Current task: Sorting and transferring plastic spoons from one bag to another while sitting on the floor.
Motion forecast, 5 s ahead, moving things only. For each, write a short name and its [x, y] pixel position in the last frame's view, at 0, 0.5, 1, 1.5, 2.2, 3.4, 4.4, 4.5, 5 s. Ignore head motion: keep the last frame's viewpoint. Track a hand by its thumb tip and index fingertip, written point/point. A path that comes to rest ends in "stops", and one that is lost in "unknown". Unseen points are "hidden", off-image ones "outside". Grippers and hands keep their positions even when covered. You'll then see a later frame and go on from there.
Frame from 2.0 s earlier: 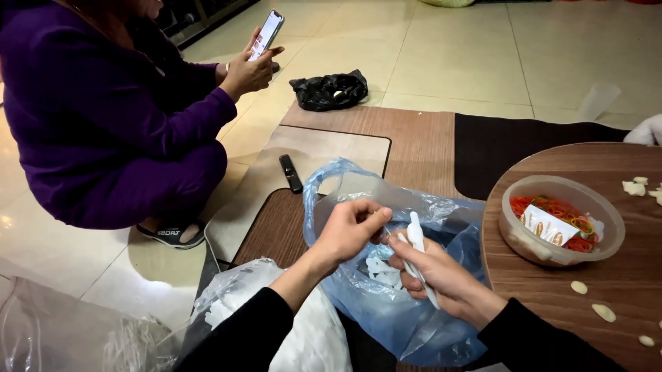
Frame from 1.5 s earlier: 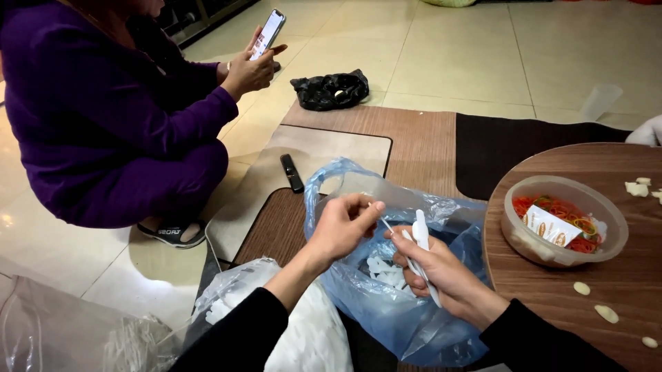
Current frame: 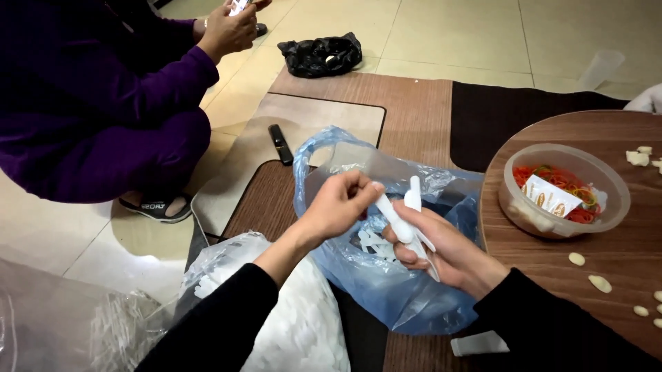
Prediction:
white plastic spoon: [393, 217] [385, 213] [345, 167] hidden hidden hidden hidden hidden hidden
left hand: [381, 191]/[374, 200] [373, 188]/[368, 199] [327, 154]/[330, 158] [379, 188]/[379, 194] [374, 192]/[372, 194] [371, 210]/[371, 224] [362, 212]/[355, 203] [370, 206]/[368, 199] [358, 177]/[360, 173]
right hand: [399, 202]/[386, 210] [390, 208]/[386, 207] [413, 191]/[407, 194] [401, 199]/[391, 207] [401, 203]/[389, 211] [418, 194]/[411, 190] [415, 195]/[401, 201] [408, 194]/[394, 204] [409, 191]/[388, 206]

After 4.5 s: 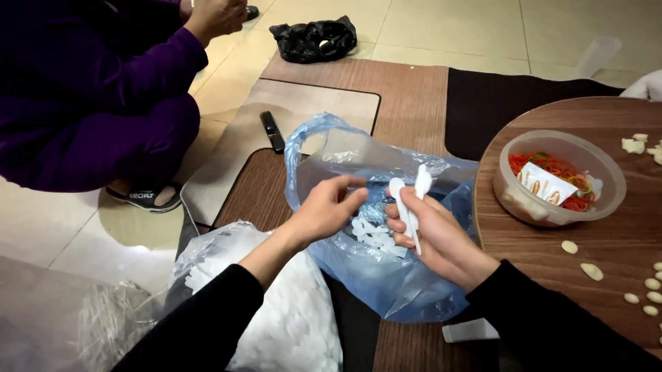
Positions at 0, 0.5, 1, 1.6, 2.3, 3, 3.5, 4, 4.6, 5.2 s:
bunch of white plastic spoons: [412, 203] [410, 205] [410, 206] [426, 184] [392, 184] [403, 182] [395, 184] [412, 177] [379, 189] hidden
left hand: [365, 194]/[363, 188] [353, 164]/[355, 161] [366, 191]/[360, 182] [347, 160]/[350, 157] [383, 171]/[377, 168] [354, 176]/[350, 169] [373, 182]/[370, 187] [347, 174]/[344, 170] [378, 189]/[373, 192] [338, 185]/[333, 183]
right hand: [404, 182]/[389, 193] [404, 179]/[383, 194] [406, 180]/[382, 194] [415, 180]/[401, 197] [399, 188]/[382, 189] [404, 186]/[393, 205] [392, 188]/[385, 219] [419, 181]/[397, 191] [387, 196]/[378, 206] [427, 171]/[401, 194]

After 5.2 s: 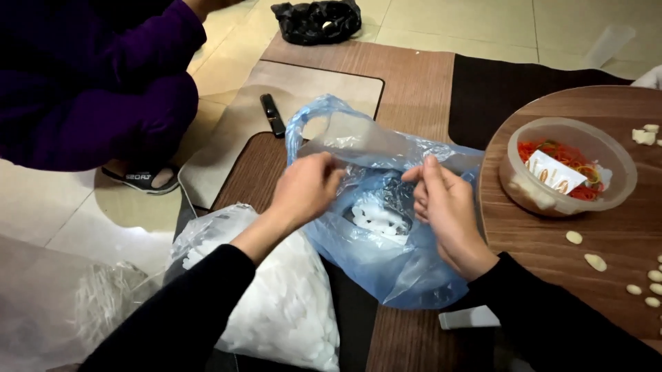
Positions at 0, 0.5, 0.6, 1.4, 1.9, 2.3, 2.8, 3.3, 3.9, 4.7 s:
left hand: [341, 172]/[336, 169] [181, 178]/[186, 172] [161, 199]/[164, 194] [232, 255]/[208, 241] [234, 256]/[225, 238] [231, 258]/[227, 253] [221, 253]/[223, 251] [218, 274]/[212, 264] [236, 275]/[228, 249] [243, 278]/[228, 266]
right hand: [435, 158]/[407, 181] [438, 155]/[416, 171] [440, 155]/[417, 170] [421, 167]/[398, 180] [416, 169]/[394, 182] [414, 171]/[391, 185] [414, 173]/[392, 186] stops

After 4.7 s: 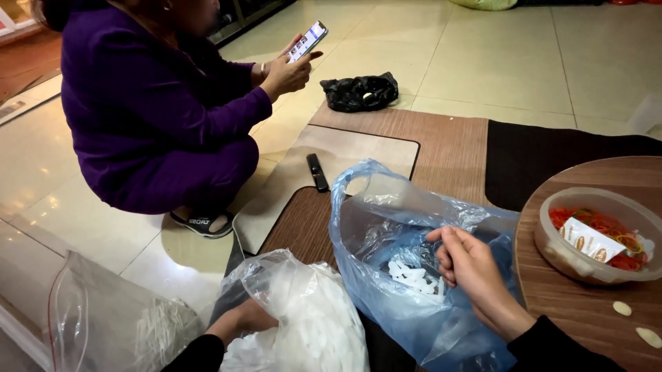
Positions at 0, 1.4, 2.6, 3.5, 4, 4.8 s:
bunch of white plastic spoons: hidden hidden [234, 251] [400, 236] [412, 232] [391, 213]
left hand: [279, 324]/[265, 311] [263, 299]/[263, 299] [236, 264]/[232, 274] [409, 236]/[401, 247] [419, 226]/[420, 236] [397, 207]/[402, 202]
right hand: [445, 231]/[425, 243] [443, 231]/[423, 243] [431, 240]/[412, 252] [433, 235]/[417, 235] [423, 244]/[418, 246] [448, 222]/[431, 225]

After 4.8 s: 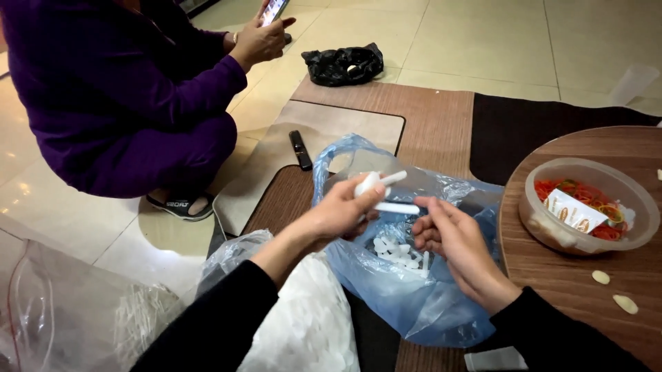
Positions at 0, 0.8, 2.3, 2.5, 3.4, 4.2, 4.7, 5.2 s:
bunch of white plastic spoons: [374, 190] [361, 182] [393, 207] [392, 206] [388, 208] [382, 218] [377, 178] [401, 201]
left hand: [381, 184]/[386, 179] [371, 188]/[375, 184] [402, 213]/[405, 217] [397, 212]/[407, 217] [388, 210]/[390, 223] [379, 213]/[379, 230] [374, 173]/[381, 175] [399, 177]/[407, 173]
right hand: [432, 198]/[416, 201] [435, 204]/[424, 200] [423, 205]/[411, 203] [432, 201]/[423, 200] [412, 215]/[399, 204] [446, 193]/[441, 198] [408, 213]/[395, 212] [403, 223]/[387, 219]

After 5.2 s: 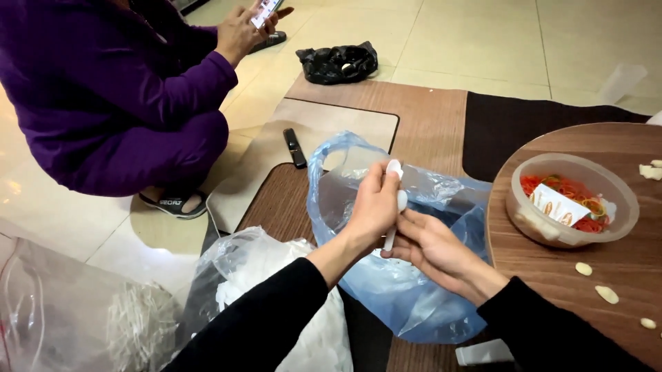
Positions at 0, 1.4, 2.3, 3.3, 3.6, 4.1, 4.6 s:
bunch of white plastic spoons: [396, 196] [413, 199] [428, 195] [427, 195] [440, 190] [415, 196] [404, 201]
white plastic spoon: hidden hidden [416, 190] [401, 194] [395, 184] hidden hidden
left hand: [394, 172]/[402, 168] [408, 187]/[400, 186] [374, 173]/[371, 198] [385, 176]/[375, 188] [372, 166]/[365, 177] [366, 169]/[362, 191] [402, 190]/[394, 201]
right hand: [398, 218]/[382, 214] [409, 209]/[406, 210] [423, 195]/[417, 221] [416, 200]/[411, 215] [430, 193]/[419, 208] [424, 199]/[410, 209] [414, 201]/[403, 215]

